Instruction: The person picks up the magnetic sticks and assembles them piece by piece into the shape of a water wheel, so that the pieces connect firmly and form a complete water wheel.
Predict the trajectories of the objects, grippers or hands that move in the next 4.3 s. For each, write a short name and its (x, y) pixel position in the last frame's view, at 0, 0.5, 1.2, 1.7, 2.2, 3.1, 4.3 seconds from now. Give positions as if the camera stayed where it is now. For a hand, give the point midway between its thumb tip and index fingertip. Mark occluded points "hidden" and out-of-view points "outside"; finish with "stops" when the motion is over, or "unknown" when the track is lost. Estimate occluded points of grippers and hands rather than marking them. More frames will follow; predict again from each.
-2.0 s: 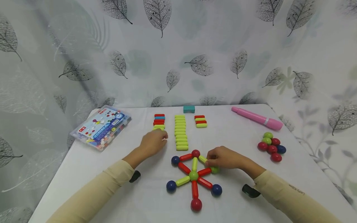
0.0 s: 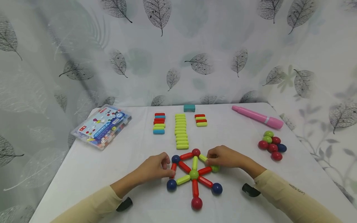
magnetic stick-and-ball wheel assembly: (194, 175) (194, 176) (194, 175) (195, 177) (199, 181) (198, 182) (195, 183)
red magnetic stick: (173, 170) (173, 170) (173, 170) (174, 176) (195, 206) (209, 206) (208, 207)
lime green magnetic stick: (202, 125) (202, 125) (202, 125) (202, 125) (202, 125) (202, 125) (187, 150)
left hand: (175, 171) (174, 181) (175, 166) (176, 165) (182, 202) (182, 167) (176, 170)
right hand: (208, 164) (208, 164) (212, 162) (217, 188) (211, 164) (212, 137) (188, 152)

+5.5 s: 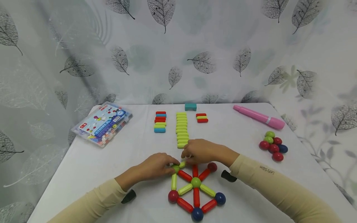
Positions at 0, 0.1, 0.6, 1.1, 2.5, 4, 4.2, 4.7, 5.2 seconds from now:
red magnetic stick: (209, 206) (209, 206) (209, 206) (209, 206) (209, 206) (218, 180) stops
lime green magnetic stick: (185, 164) (185, 163) (185, 163) (185, 163) (185, 164) (176, 183) stops
red magnetic stick: (202, 121) (202, 121) (202, 121) (207, 125) (205, 166) (185, 163) stops
lime green magnetic stick: (202, 118) (202, 118) (202, 118) (202, 118) (202, 118) (202, 118) (202, 118) (202, 119) (203, 141)
left hand: (179, 170) (179, 170) (179, 170) (179, 170) (178, 171) (178, 188) (178, 172) stops
right hand: (187, 159) (189, 148) (205, 123) (208, 129) (203, 165) (216, 160) (211, 135) (206, 122) (203, 142)

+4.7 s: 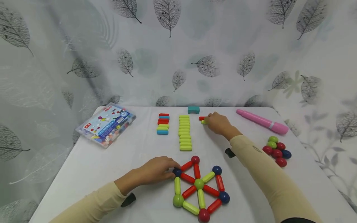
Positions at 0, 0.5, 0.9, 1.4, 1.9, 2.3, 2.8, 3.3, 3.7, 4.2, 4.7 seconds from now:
lime green magnetic stick: (205, 122) (206, 144) (208, 163) (207, 166) stops
red magnetic stick: (203, 118) (203, 118) (203, 118) (203, 118) (203, 118) (203, 118) (203, 118) (203, 118) (203, 118) (206, 121) (199, 152)
right hand: (208, 125) (206, 145) (208, 163) (207, 166) (206, 168) (207, 168) (198, 165) (198, 159) (206, 120) (208, 123) (200, 154)

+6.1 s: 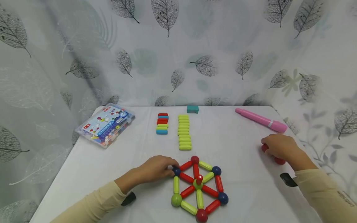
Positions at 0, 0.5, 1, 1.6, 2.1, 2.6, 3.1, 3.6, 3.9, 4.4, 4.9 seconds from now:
red magnetic ball: (266, 148) (216, 157) (201, 174) stops
light blue magnetic stick: (162, 132) (162, 132) (162, 132) (164, 132) (169, 134) (195, 153) stops
lime green magnetic stick: (162, 128) (162, 128) (162, 128) (162, 128) (162, 128) (162, 128) (162, 128) (166, 128) (165, 130) (165, 132) (181, 132)
right hand: (267, 150) (220, 159) (203, 176) (209, 169) (213, 162) (216, 161) (215, 162) (216, 164) (215, 165) (215, 168) (215, 177)

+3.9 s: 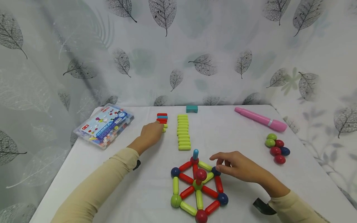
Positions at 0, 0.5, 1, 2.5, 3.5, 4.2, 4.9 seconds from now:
lime green magnetic stick: (163, 130) (164, 132) (180, 132) (199, 161) stops
lime green magnetic ball: (270, 143) (270, 143) (270, 143) hidden (197, 148) stops
left hand: (163, 132) (162, 133) (184, 133) (195, 158) (181, 171) (167, 129) (165, 133)
right hand: (214, 166) (214, 169) (214, 177) (270, 141) (198, 147) (210, 148) (213, 155)

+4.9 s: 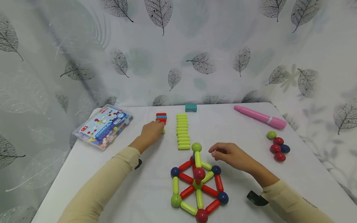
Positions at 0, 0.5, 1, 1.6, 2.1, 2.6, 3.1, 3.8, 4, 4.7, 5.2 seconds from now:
lime green magnetic stick: (163, 131) (175, 158) (175, 167) stops
red magnetic stick: (162, 123) (162, 123) (162, 123) (162, 123) (162, 124) (162, 126) (182, 158) (187, 168) stops
lime green magnetic ball: (272, 135) (272, 135) (272, 135) (272, 135) (272, 135) (272, 135) (272, 135) (272, 135) (272, 135) (271, 135) (255, 122)
left hand: (164, 133) (176, 158) (176, 166) (166, 136) (161, 126) (162, 127) (180, 158) (183, 169) (184, 169) (178, 198) (178, 202)
right hand: (212, 154) (214, 154) (221, 151) (217, 170) (217, 170) (216, 170) (216, 170) (216, 170) (219, 167) (272, 134) (254, 125)

